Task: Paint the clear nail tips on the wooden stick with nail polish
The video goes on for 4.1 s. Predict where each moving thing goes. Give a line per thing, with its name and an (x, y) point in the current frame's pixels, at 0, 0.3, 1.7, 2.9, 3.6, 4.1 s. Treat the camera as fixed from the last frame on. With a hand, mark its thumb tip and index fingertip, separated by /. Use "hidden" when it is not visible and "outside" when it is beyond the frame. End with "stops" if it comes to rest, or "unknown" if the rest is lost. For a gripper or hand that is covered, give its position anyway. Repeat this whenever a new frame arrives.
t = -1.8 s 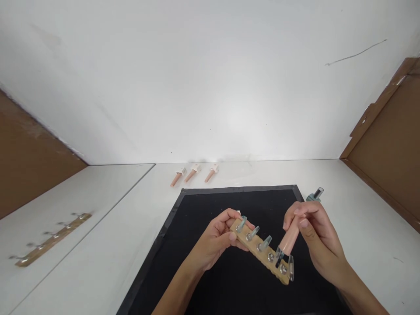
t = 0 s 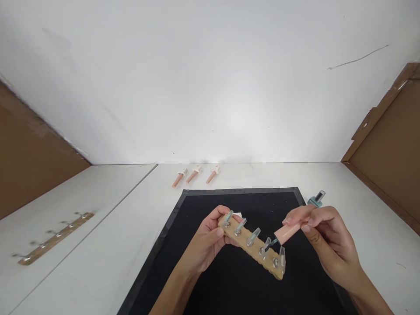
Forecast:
pink nail polish brush cap: (289, 230) (292, 228) (294, 234) (292, 236) (300, 226) (297, 228)
left hand: (225, 227)/(230, 217) (223, 229)/(228, 219) (231, 238)/(235, 222) (223, 239)/(227, 224) (221, 238)/(226, 223) (223, 234)/(228, 220)
right hand: (310, 224)/(307, 230) (311, 223)/(313, 227) (310, 225)/(310, 225) (308, 227)/(314, 230) (317, 214)/(325, 219) (302, 227)/(297, 217)

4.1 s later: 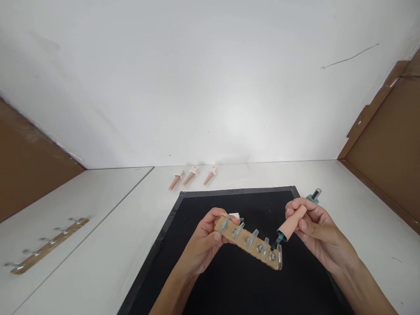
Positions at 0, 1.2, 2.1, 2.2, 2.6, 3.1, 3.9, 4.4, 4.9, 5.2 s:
wooden stick with clear nail tips: (249, 243) (254, 243) (254, 246) (254, 245) (255, 247) (256, 247) (257, 245) (260, 245) (272, 253) (273, 261)
pink nail polish brush cap: (292, 222) (293, 232) (298, 226) (300, 231) (300, 227) (301, 230) (300, 227) (302, 228) (306, 205) (303, 204)
left hand: (221, 232)/(226, 218) (227, 233)/(232, 218) (228, 237)/(233, 220) (228, 237)/(233, 220) (229, 240)/(234, 223) (232, 240)/(236, 225) (232, 238)/(236, 224) (234, 232)/(237, 223) (259, 265)/(246, 245) (253, 267)/(251, 256)
right hand: (296, 221)/(292, 212) (288, 219)/(295, 230) (292, 214)/(301, 224) (292, 218)/(301, 227) (292, 215)/(303, 229) (292, 220)/(302, 232) (289, 216)/(300, 230) (295, 214)/(303, 226) (303, 192)/(307, 203) (300, 193)/(305, 203)

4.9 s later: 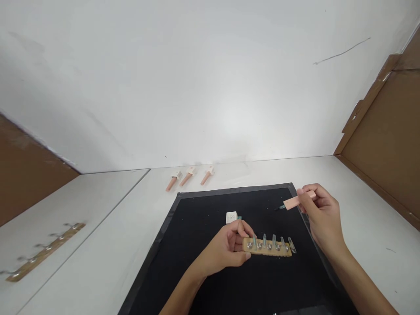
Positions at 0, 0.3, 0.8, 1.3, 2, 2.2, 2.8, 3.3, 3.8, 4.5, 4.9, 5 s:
pink nail polish brush cap: (299, 199) (296, 199) (286, 202) (266, 211) (262, 218) (260, 221) (257, 233) (252, 224) (264, 218) (280, 208) (284, 210) (286, 208)
white square nail polish bottle: (232, 218) (232, 218) (232, 218) (236, 222) (230, 224) (229, 227) (228, 240) (226, 227) (237, 226) (234, 228) (239, 226) (239, 226)
left hand: (254, 261)/(242, 241) (249, 263)/(247, 252) (223, 232)/(224, 225) (242, 228)/(242, 216) (242, 232)/(242, 218) (241, 232)/(241, 224) (243, 247)/(245, 239) (240, 229)/(239, 224) (247, 235)/(246, 224) (238, 233)/(241, 223) (227, 241)/(231, 226) (230, 255)/(231, 244)
right hand: (296, 188)/(300, 198) (293, 188)/(298, 198) (283, 191)/(289, 200) (266, 211)/(264, 211) (265, 221)/(253, 220) (263, 221)/(253, 225) (257, 230)/(252, 238) (259, 227)/(242, 229) (263, 214)/(260, 219) (281, 198)/(275, 210) (290, 208)/(283, 207) (293, 207)/(287, 209)

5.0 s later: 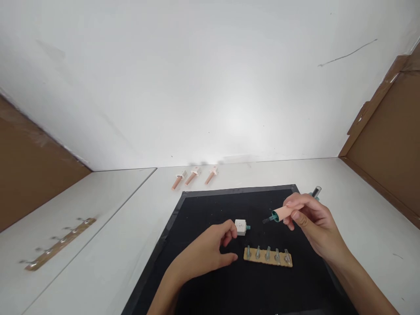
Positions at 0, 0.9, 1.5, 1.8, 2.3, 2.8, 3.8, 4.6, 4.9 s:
wooden stick with clear nail tips: (268, 256) (260, 248) (253, 235) (250, 233) (249, 233) (249, 235) (249, 235) (251, 238) (251, 241)
pink nail polish brush cap: (287, 211) (286, 205) (309, 204) (304, 235) (301, 235) (301, 237) (302, 233) (300, 232) (301, 227)
left hand: (232, 255)/(233, 244) (254, 249)/(245, 239) (230, 227)/(231, 218) (225, 229)/(227, 218) (223, 227)/(223, 217) (223, 229)/(225, 217) (223, 229)/(226, 218) (224, 235)/(227, 223) (224, 237)/(227, 224)
right hand: (294, 210)/(288, 211) (289, 208)/(289, 208) (318, 193)/(306, 202) (309, 239)/(297, 232) (303, 240)/(292, 235) (304, 240)/(292, 234) (304, 230)/(296, 232) (302, 231)/(294, 230) (304, 225)/(295, 225)

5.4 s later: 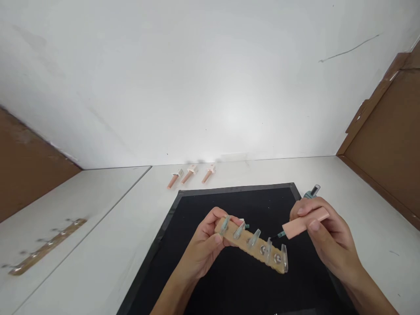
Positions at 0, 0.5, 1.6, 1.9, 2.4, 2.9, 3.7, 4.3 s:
pink nail polish brush cap: (304, 222) (294, 219) (292, 224) (292, 224) (301, 216) (299, 222) (303, 224) (296, 231)
left hand: (223, 233)/(228, 223) (223, 222)/(229, 216) (228, 222)/(231, 218) (228, 224)/(231, 218) (227, 227)/(232, 220) (227, 229)/(232, 219) (227, 235)/(231, 221) (228, 236)/(232, 222)
right hand: (310, 220)/(300, 220) (301, 223)/(299, 215) (296, 220)/(299, 224) (295, 220)/(300, 227) (305, 210)/(311, 216) (304, 220)/(310, 227) (303, 219)/(313, 228) (292, 230)/(306, 237)

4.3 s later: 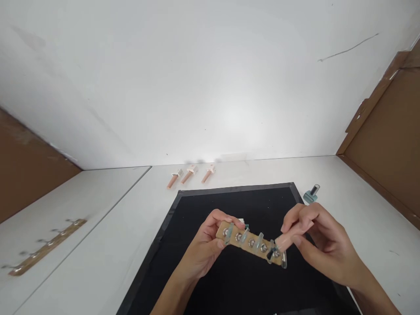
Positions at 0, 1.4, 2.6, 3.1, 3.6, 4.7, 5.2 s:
wooden stick with clear nail tips: (251, 243) (252, 253) (265, 267) (261, 268) stops
pink nail polish brush cap: (293, 234) (296, 220) (292, 203) (280, 208) (268, 217) (260, 226) (257, 225)
white square nail polish bottle: (241, 222) (241, 222) (241, 222) (241, 222) (235, 227) (229, 230) (228, 227)
left hand: (224, 238)/(228, 224) (226, 231)/(231, 224) (244, 274)/(240, 264) (224, 239)/(226, 230) (240, 232)/(242, 219) (237, 229)/(237, 219) (238, 228)/(234, 217)
right hand: (289, 232)/(302, 240) (301, 217)/(308, 224) (289, 200)/(300, 204) (278, 206)/(285, 208) (268, 218)/(264, 218) (261, 224)/(270, 231) (268, 232)/(241, 226)

